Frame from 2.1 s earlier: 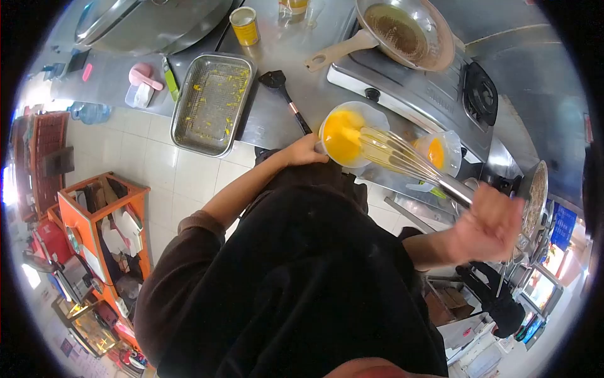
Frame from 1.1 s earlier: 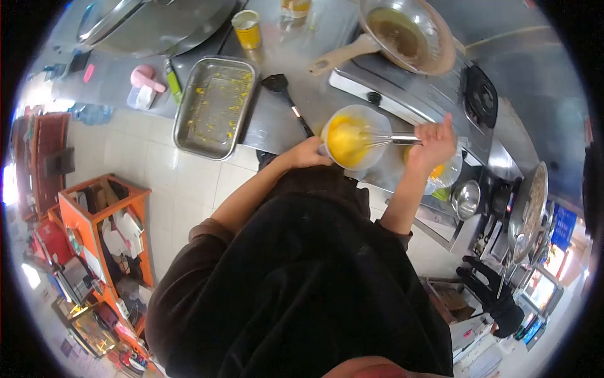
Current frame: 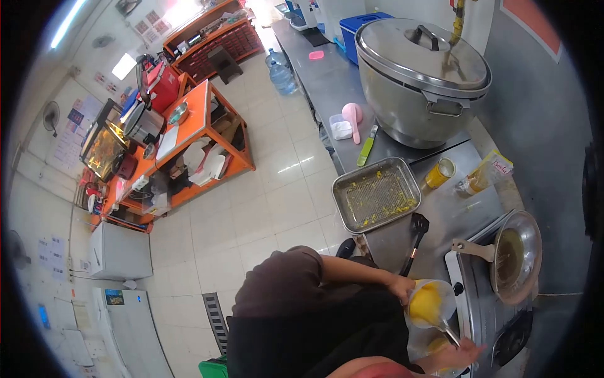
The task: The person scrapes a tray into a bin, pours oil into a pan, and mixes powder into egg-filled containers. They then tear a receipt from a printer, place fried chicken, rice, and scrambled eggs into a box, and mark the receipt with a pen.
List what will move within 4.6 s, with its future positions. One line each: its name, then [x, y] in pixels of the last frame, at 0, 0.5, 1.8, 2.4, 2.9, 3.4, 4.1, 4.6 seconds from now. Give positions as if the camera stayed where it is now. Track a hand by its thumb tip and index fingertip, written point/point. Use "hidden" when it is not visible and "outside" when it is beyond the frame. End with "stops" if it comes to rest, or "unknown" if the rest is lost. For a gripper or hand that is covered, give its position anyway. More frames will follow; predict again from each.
metal whisk: [445, 328] [434, 325] [434, 320] [440, 327] [447, 346] [438, 359] [454, 341] [441, 328]
plastic measuring jug of beaten egg: [430, 303] [429, 303] [425, 298] [425, 298] [431, 325] stops
left hand: [402, 306]/[407, 301] [400, 306]/[409, 300] [406, 303]/[407, 296] [405, 302]/[408, 296] [413, 328]/[417, 324] [457, 282]/[454, 291] [436, 282]/[438, 283] [273, 251]/[292, 245]
right hand: [456, 335]/[458, 333] [460, 331]/[449, 336] [461, 335]/[453, 335] [462, 338]/[458, 338] [468, 350]/[455, 359] [449, 371]/[442, 372] [480, 343]/[478, 346] [462, 344]/[463, 345]

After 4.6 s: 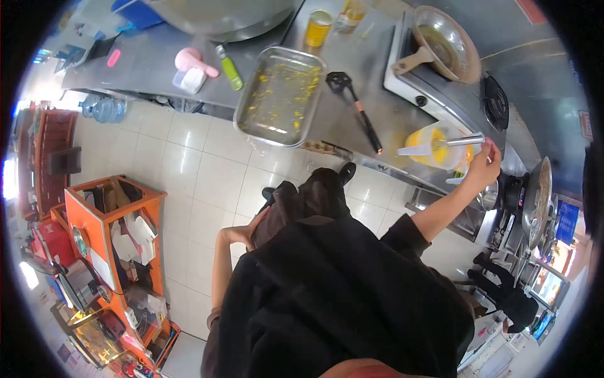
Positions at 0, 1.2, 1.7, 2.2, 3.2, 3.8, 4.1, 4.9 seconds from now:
left hand: [262, 235]/[265, 210] [109, 184]/[118, 186] [71, 163]/[74, 163] [67, 183]/[69, 182] [42, 206]/[45, 208] [34, 214]/[33, 212] stops
right hand: [488, 140]/[487, 140] [108, 118]/[111, 116] [92, 112]/[95, 111] [50, 139]/[51, 139] [39, 177]/[40, 176] [32, 204]/[31, 201] [30, 205]/[30, 201] [27, 210]/[28, 208]

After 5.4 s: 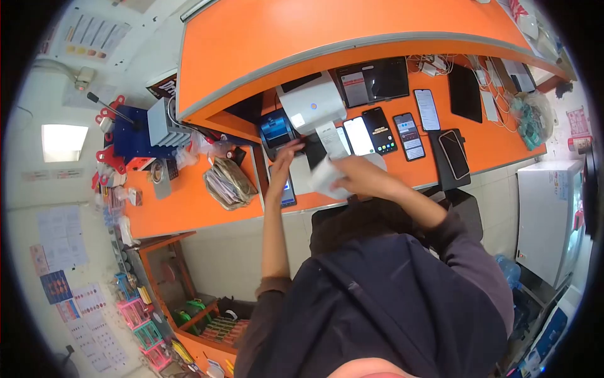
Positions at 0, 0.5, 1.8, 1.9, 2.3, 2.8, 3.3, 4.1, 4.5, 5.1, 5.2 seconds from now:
long printed receipt: [327, 178] [386, 168] [399, 158] [425, 40] outside hidden hidden hidden hidden hidden hidden
short order slip: hidden hidden [340, 190] [318, 176] [310, 212] [247, 318] outside outside outside outside outside
left hand: [297, 157]/[298, 142] [358, 169]/[358, 169] [336, 164]/[334, 165] [312, 166]/[306, 158] [308, 210]/[299, 199] [261, 321]/[239, 338] outside outside outside outside outside
right hand: [337, 184]/[331, 171] [412, 122]/[424, 109] [399, 135]/[398, 134] [429, 23]/[423, 22] outside [186, 157]/[169, 149] [228, 351]/[227, 352] outside outside outside outside

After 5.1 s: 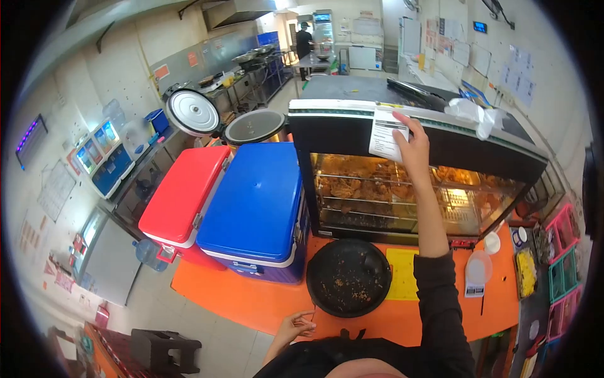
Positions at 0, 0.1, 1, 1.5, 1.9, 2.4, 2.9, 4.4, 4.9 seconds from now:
left hand: [312, 324]/[311, 310] [308, 321]/[306, 305] [327, 342]/[322, 337] [319, 361]/[311, 362] [318, 376]/[311, 377] outside outside unknown
right hand: [396, 131]/[396, 115] [397, 129]/[396, 118] [406, 127]/[403, 121] [413, 131]/[402, 125] [442, 149]/[435, 140] [377, 370]/[373, 370] outside unknown

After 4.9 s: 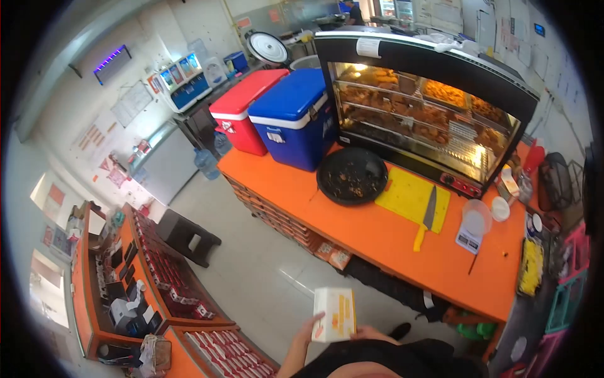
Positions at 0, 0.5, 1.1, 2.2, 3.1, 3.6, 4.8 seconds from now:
paper takeaway box: [334, 314] [322, 282] [384, 233] [395, 206] [395, 206] [395, 206] [500, 273]
blue cooler lid: [288, 94] [288, 94] [288, 94] [250, 76] [289, 84] [290, 95] [290, 95]
paper-wrapped rice ball: hidden hidden hidden [314, 113] [344, 143] [274, 377] [476, 275]
left hand: [322, 313]/[328, 313] [331, 290]/[312, 267] [304, 138]/[304, 135] [251, 47]/[252, 53] [296, 76]/[297, 81] [353, 189]/[345, 195] [476, 276]/[472, 279]
right hand: [350, 337]/[348, 333] [322, 310]/[329, 284] [381, 208]/[400, 212] [289, 94]/[293, 93] [297, 99]/[304, 94] [279, 363]/[289, 371] [511, 295]/[517, 292]

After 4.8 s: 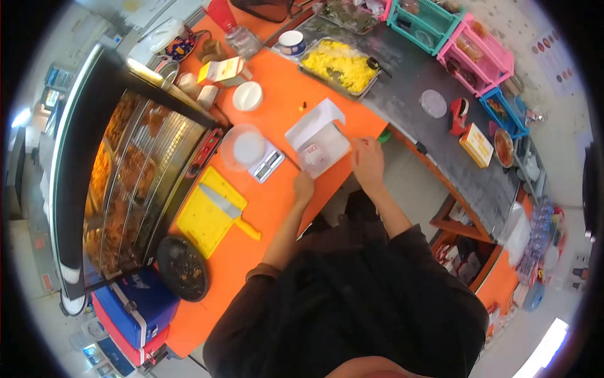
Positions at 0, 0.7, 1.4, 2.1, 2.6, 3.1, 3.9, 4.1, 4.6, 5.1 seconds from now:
paper takeaway box: [319, 142] [314, 123] stops
sliding glass door of food warmer: [151, 137] [151, 137] [151, 137] [151, 137] [145, 154] [133, 209] [119, 236] stops
metal tray of fried chicken: hidden hidden hidden [120, 201] [120, 201] [120, 201] [122, 194] [126, 189] [129, 190] [136, 193]
left hand: [310, 174]/[311, 179] [319, 153]/[317, 167] [327, 96]/[318, 85] [247, 220]/[243, 215] [145, 166]/[132, 153] [123, 218]/[116, 209] [200, 233]/[202, 230] [184, 222]/[188, 219] [160, 212]/[162, 209] [169, 214]/[170, 212]
right hand: [355, 152]/[356, 140] [422, 43]/[424, 44] [323, 90]/[316, 92] [218, 155]/[205, 153] [246, 124]/[243, 111] [212, 137]/[210, 132] [152, 174]/[157, 169] [163, 165]/[166, 163] [185, 166]/[187, 164] [176, 177]/[166, 160]

